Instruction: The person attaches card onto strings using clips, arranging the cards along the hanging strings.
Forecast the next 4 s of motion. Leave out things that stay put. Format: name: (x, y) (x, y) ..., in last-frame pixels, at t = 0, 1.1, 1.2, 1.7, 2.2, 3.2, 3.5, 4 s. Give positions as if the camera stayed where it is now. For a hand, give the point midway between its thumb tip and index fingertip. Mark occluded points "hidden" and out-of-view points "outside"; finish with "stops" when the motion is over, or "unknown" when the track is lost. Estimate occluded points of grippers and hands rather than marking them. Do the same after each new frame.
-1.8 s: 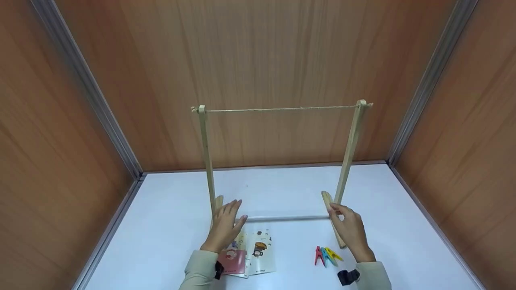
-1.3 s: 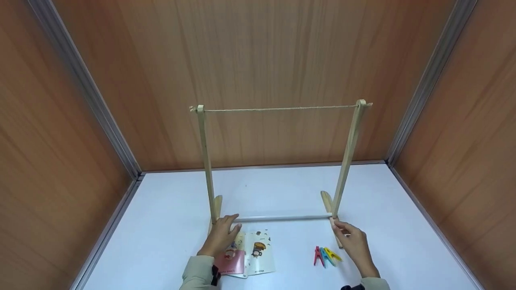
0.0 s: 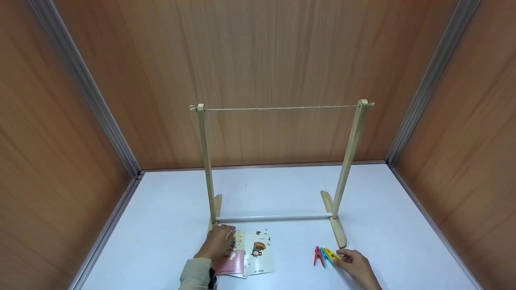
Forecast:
pink and yellow cartoon card: (232, 254) (234, 254) (233, 254) (234, 254) (234, 253) (240, 254) (243, 253) (243, 251)
right hand: (331, 257) (333, 259) (333, 259) (332, 258) (334, 258) (338, 250) stops

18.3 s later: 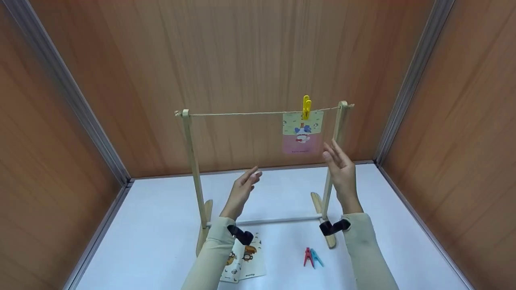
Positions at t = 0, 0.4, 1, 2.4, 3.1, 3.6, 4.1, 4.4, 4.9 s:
left hand: (252, 171) (245, 193) (233, 215) (224, 236) (225, 240) (225, 242) stops
right hand: (326, 146) (321, 168) (316, 198) (317, 242) (313, 256) stops

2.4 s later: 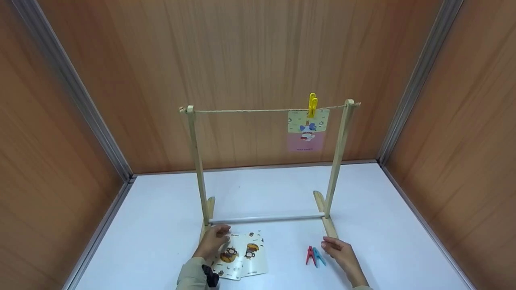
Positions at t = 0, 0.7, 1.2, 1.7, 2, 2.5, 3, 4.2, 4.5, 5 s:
right hand: (320, 241) (315, 255) (312, 258) (313, 257) (314, 257) (314, 257) (314, 258) (317, 254) (317, 256) (319, 251)

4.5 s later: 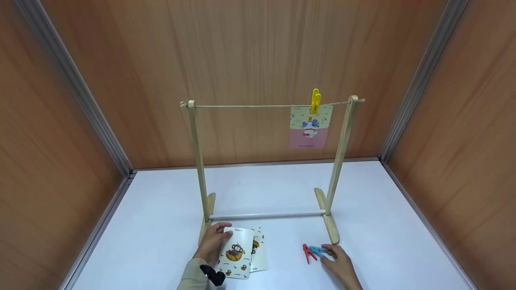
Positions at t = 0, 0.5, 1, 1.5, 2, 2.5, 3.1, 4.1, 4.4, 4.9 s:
white monkey cartoon card: (236, 252) (239, 253) (241, 253) (244, 252) (247, 249) (254, 237) (260, 218) (265, 191) (266, 184) (267, 177)
blue clothespin: (318, 251) (320, 248) (321, 249) (322, 251) (319, 244) (317, 233) (311, 220) (304, 189) (301, 181) (297, 166)
left hand: (228, 229) (231, 231) (233, 230) (234, 228) (238, 224) (242, 215) (246, 198) (248, 173) (248, 167) (248, 160)
right hand: (318, 253) (320, 248) (321, 247) (320, 244) (318, 238) (316, 228) (310, 215) (304, 185) (302, 175) (299, 160)

